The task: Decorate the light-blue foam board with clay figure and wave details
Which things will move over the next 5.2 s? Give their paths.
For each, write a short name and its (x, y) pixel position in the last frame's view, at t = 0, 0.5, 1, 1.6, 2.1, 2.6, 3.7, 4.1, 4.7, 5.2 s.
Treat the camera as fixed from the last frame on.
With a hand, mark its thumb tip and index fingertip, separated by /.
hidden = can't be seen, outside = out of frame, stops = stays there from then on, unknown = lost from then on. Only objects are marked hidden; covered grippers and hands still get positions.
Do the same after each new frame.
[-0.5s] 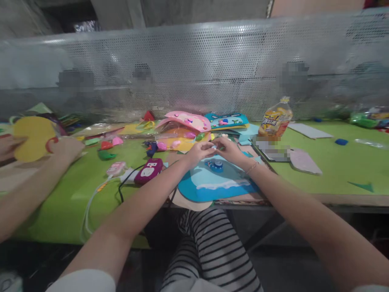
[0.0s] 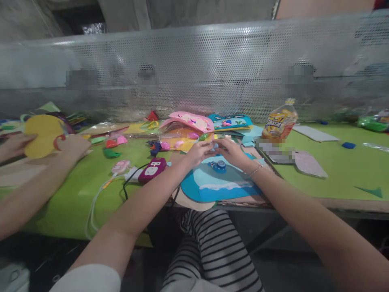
left hand: (216, 147)/(215, 145) (216, 147)/(215, 145) (218, 150)/(218, 147) (220, 144)/(215, 151) (217, 151)/(221, 143) (220, 146)/(213, 147) (215, 146)/(209, 142) (208, 136)/(209, 139) (220, 149)/(217, 147) (215, 142)/(214, 144)
right hand: (216, 149)/(211, 144) (221, 142)/(221, 144) (215, 150)/(214, 145) (219, 142)/(219, 148) (216, 148)/(216, 142) (214, 150)/(213, 146) (216, 146)/(216, 145) (219, 145)/(219, 133) (216, 150)/(211, 144) (220, 143)/(219, 138)

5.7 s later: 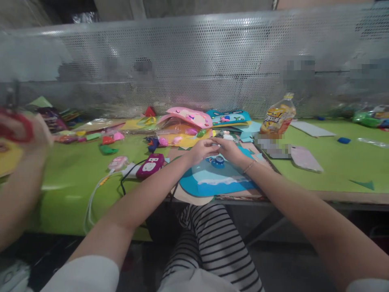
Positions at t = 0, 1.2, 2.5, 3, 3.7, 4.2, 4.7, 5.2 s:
left hand: (222, 148)/(221, 146) (216, 142)/(213, 140) (217, 141)/(216, 139) (220, 148)/(215, 138) (216, 143)/(211, 140) (213, 137)/(210, 137) (216, 141)/(213, 140) (216, 140)/(215, 138)
right hand: (217, 148)/(206, 141) (212, 145)/(212, 138) (215, 140)/(214, 143) (213, 142)/(212, 143) (215, 141)/(215, 139) (215, 143)/(215, 138) (212, 146)/(212, 142) (216, 140)/(215, 139)

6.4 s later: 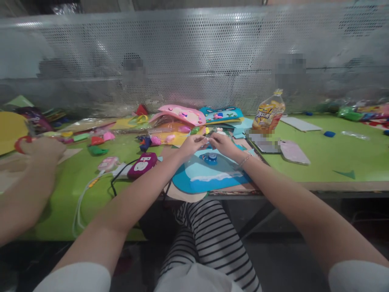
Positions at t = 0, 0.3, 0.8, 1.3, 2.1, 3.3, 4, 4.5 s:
left hand: (211, 140)/(209, 141) (210, 142)/(206, 136) (207, 138)/(205, 135) (209, 138)/(206, 133) (211, 135)/(209, 143) (211, 137)/(207, 139) (212, 140)/(211, 142) (211, 138)/(210, 141)
right hand: (207, 139)/(213, 144) (207, 139)/(211, 140) (207, 143)/(201, 134) (206, 141)/(206, 136) (206, 141)/(204, 145) (206, 139)/(205, 139) (205, 143)/(201, 137) (204, 147)/(200, 137)

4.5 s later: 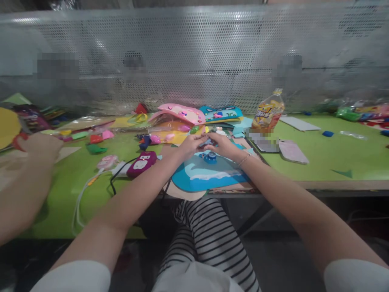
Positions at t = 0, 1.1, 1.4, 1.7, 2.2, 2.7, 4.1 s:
small lump of pale-blue clay: (207, 140) (212, 129) (205, 134) (204, 137) (208, 137) (210, 140) (206, 140)
left hand: (211, 137)/(209, 140) (208, 131)/(210, 141) (205, 128)/(208, 136) (207, 130)/(206, 137) stops
right hand: (204, 146)/(200, 137) (219, 123)/(213, 124) (205, 141)/(198, 130) (203, 143)/(198, 131) (209, 132)/(214, 143) (204, 141)/(205, 142) (204, 142)/(202, 139)

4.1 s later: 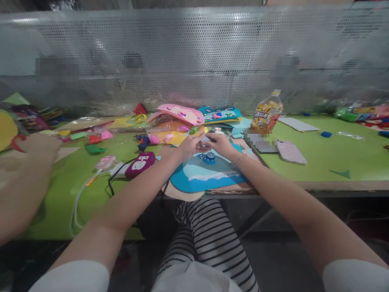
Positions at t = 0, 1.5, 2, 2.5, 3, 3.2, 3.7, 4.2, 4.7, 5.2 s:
small lump of pale-blue clay: (204, 140) (209, 132) (208, 139) (209, 135) (207, 139) (208, 139) (208, 138) (209, 142) (205, 139) (201, 136)
left hand: (207, 132)/(208, 141) (204, 135)/(202, 138) (209, 137)/(210, 142) (208, 136)/(208, 140) (205, 131)/(211, 137) (205, 131)/(211, 138) (205, 131)/(210, 137) (211, 139)/(214, 143) (207, 136)/(208, 138) (198, 133)/(203, 134)
right hand: (202, 143)/(200, 140) (216, 126)/(216, 126) (203, 141)/(200, 140) (212, 129)/(212, 130) (203, 144)/(201, 138) (206, 140)/(203, 141) (208, 132)/(206, 136) (206, 145)/(204, 143) (203, 144)/(199, 134) (207, 138)/(200, 134)

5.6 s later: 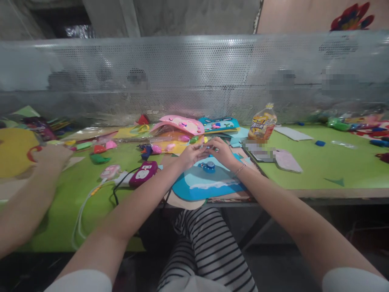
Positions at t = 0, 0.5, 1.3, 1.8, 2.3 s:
small lump of pale-blue clay: (205, 147) (205, 145) (207, 150) (212, 142) (210, 143)
right hand: (207, 149)/(203, 147) (208, 149)/(203, 146) (208, 146)/(214, 155) (223, 131)/(223, 138) (219, 143)/(220, 136)

